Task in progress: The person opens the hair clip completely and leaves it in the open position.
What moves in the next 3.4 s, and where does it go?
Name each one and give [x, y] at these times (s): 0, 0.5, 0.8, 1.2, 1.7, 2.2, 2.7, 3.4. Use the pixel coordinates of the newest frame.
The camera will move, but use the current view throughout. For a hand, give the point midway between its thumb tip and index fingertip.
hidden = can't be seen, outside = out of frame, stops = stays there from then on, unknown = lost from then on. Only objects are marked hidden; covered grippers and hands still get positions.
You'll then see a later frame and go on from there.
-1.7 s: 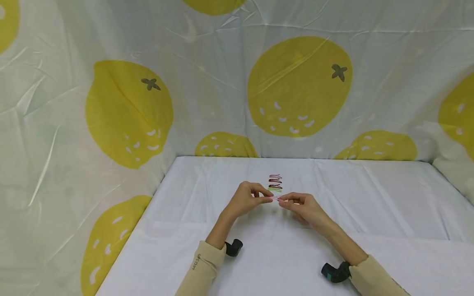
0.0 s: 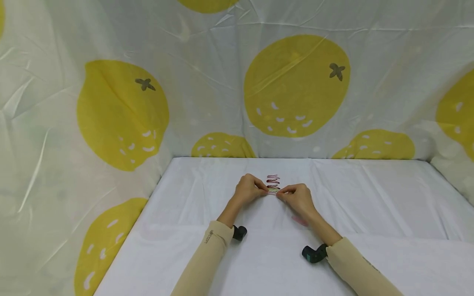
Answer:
pink snap hair clip: [299, 220] [299, 220] [297, 222] [286, 218] [284, 217] [279, 215] [279, 213] [276, 207]
left hand: [262, 192] [255, 199] [257, 212] [274, 222] [279, 224] [273, 217] [272, 214] [267, 209]
right hand: [273, 195] [286, 206] [293, 223] [285, 223] [280, 217] [275, 217] [277, 216] [276, 210]

